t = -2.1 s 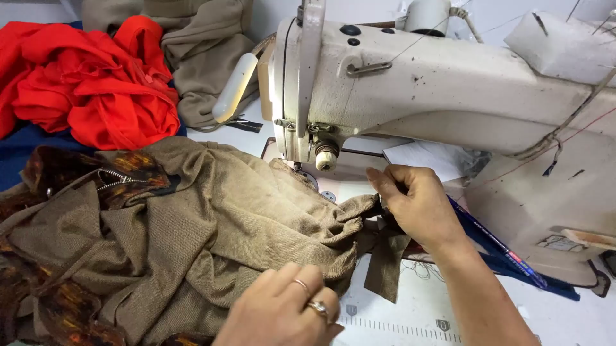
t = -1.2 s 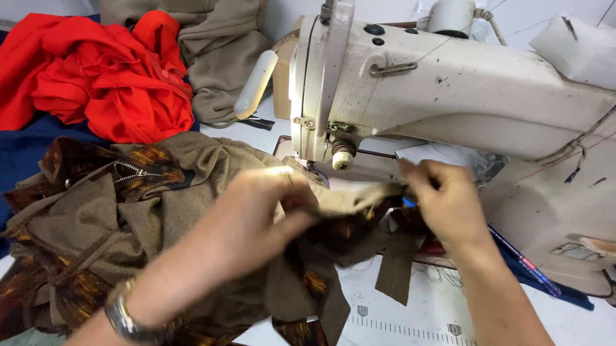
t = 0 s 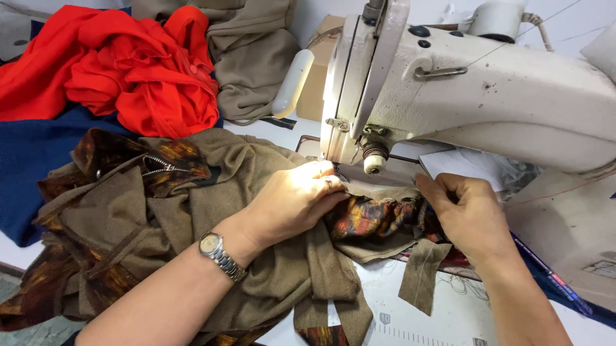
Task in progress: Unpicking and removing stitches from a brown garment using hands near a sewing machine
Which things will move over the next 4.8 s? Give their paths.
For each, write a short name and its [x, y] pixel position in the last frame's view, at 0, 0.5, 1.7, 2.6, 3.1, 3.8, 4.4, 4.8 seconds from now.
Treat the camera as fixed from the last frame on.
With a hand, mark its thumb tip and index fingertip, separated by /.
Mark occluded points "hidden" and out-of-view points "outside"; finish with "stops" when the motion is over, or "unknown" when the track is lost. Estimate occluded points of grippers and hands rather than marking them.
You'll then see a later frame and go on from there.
left hand: [343, 193]/[338, 192] [329, 192]/[345, 186] [339, 202]/[342, 201] [344, 212]/[343, 211] [351, 206]/[339, 204] [357, 202]/[355, 201] [341, 193]/[333, 199] [311, 192]/[309, 204]
right hand: [430, 177]/[440, 213] [420, 180]/[431, 214] [401, 188]/[410, 224] [401, 189]/[425, 226] [403, 180]/[424, 222] [416, 180]/[427, 217] [418, 192]/[443, 220] [421, 194]/[449, 219]

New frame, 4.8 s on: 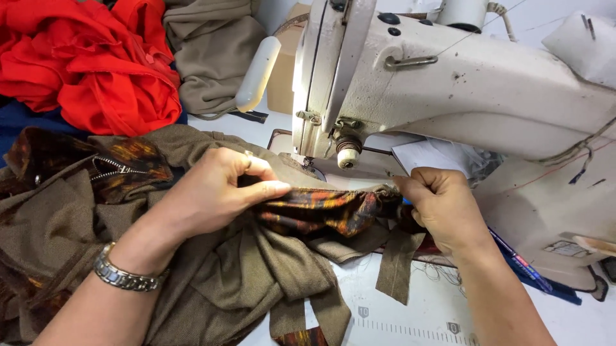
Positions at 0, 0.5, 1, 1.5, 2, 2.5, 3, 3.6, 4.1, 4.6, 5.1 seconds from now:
brown garment with patterned trim and zipper: [183, 235] [186, 231] [195, 234] [190, 231] [184, 231] [196, 235] [188, 232] stops
left hand: [284, 188]/[282, 200] [294, 221]/[307, 225] [364, 222]/[356, 217] [344, 213]/[340, 220] [279, 211]/[274, 209] [360, 213]/[354, 208] [350, 214]/[341, 223] [347, 211]/[343, 206] [339, 206]/[334, 205] [348, 210]/[343, 204] [344, 196]/[336, 205]
right hand: [394, 185]/[421, 209] [387, 178]/[423, 204] [388, 182]/[409, 212] [377, 193]/[399, 214] [368, 194]/[392, 218] [382, 175]/[400, 214] [363, 193]/[389, 221] [385, 170]/[386, 197] [375, 182]/[367, 198] [367, 191]/[371, 214] [373, 176]/[408, 209]

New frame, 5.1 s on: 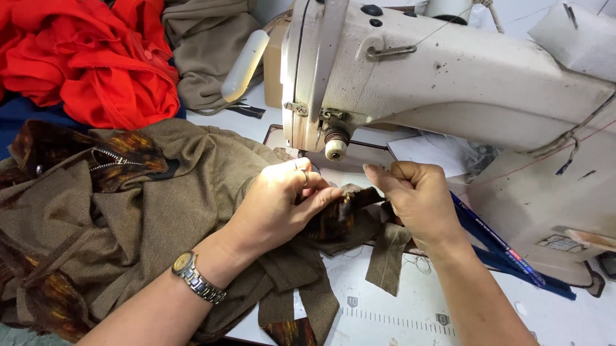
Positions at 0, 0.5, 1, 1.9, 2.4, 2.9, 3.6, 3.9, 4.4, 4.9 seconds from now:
left hand: [334, 188]/[327, 197] [333, 195]/[326, 196] [336, 210]/[340, 183] [327, 199]/[316, 193] [327, 199]/[313, 192] [325, 200]/[314, 192] [322, 181]/[321, 182] [300, 191]/[305, 187] [293, 202]/[299, 199] [301, 210]/[304, 205]
right hand: [365, 169]/[399, 202] [359, 171]/[394, 204] [350, 172]/[373, 209] [350, 175]/[348, 197] [342, 185]/[340, 201] [336, 192]/[343, 217] [376, 161]/[396, 195] [373, 162]/[398, 199] [369, 166]/[392, 201] [370, 167]/[393, 200]

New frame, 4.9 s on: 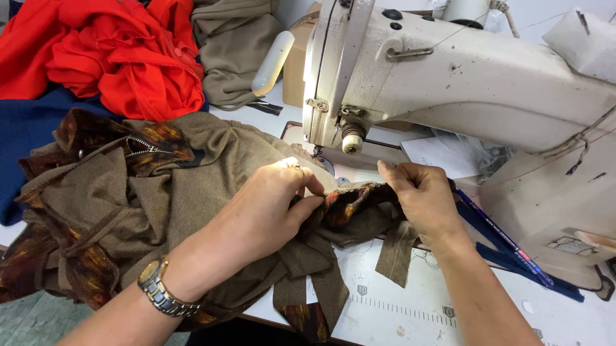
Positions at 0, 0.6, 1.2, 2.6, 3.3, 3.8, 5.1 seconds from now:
left hand: [317, 201]/[320, 196] [311, 197]/[307, 204] [278, 199]/[272, 211] [302, 191]/[311, 186] [341, 199]/[336, 203] [373, 193]/[372, 182] [348, 193]/[341, 191]
right hand: [383, 164]/[404, 196] [375, 172]/[402, 200] [382, 171]/[410, 199] [373, 174]/[417, 192] [371, 172]/[401, 203] [369, 164]/[391, 205] [364, 180]/[357, 196]

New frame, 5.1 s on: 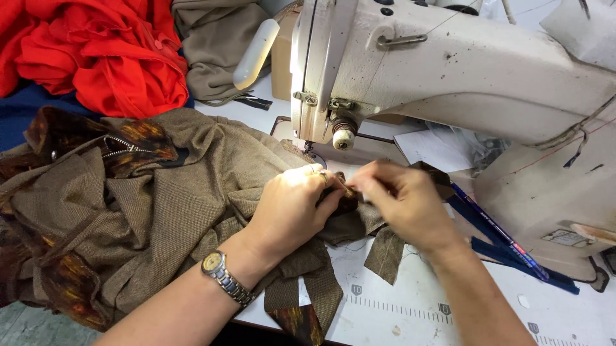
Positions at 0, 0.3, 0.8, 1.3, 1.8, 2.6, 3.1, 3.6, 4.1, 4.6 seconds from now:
left hand: [339, 190]/[332, 188] [345, 197]/[333, 195] [304, 181]/[305, 182] [296, 193]/[289, 209] [312, 193]/[316, 186] [288, 188]/[310, 186] [318, 205]/[309, 206] [307, 207]/[292, 213] [272, 208]/[253, 216] [311, 197]/[301, 206]
right hand: [356, 177]/[348, 194] [353, 187]/[350, 200] [388, 163]/[397, 195] [378, 160]/[406, 191] [377, 160]/[411, 188] [373, 165]/[408, 189] [374, 164]/[409, 190] [382, 168]/[417, 194] [398, 166]/[432, 191] [390, 164]/[427, 189]

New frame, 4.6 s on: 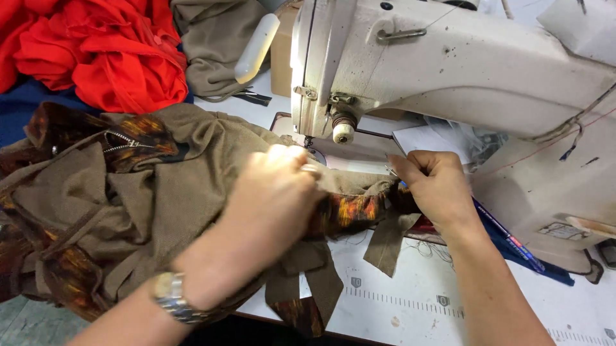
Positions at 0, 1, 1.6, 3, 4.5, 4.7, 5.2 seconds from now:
left hand: [314, 190]/[303, 198] [310, 195]/[291, 214] [402, 194]/[373, 195] [338, 194]/[341, 189] [318, 189]/[324, 185] [318, 193]/[321, 184] [328, 190]/[327, 188]
right hand: [391, 157]/[428, 181] [386, 161]/[418, 187] [394, 144]/[415, 184] [385, 156]/[393, 186] [384, 161]/[398, 193] [385, 157]/[403, 192] [380, 156]/[412, 188]

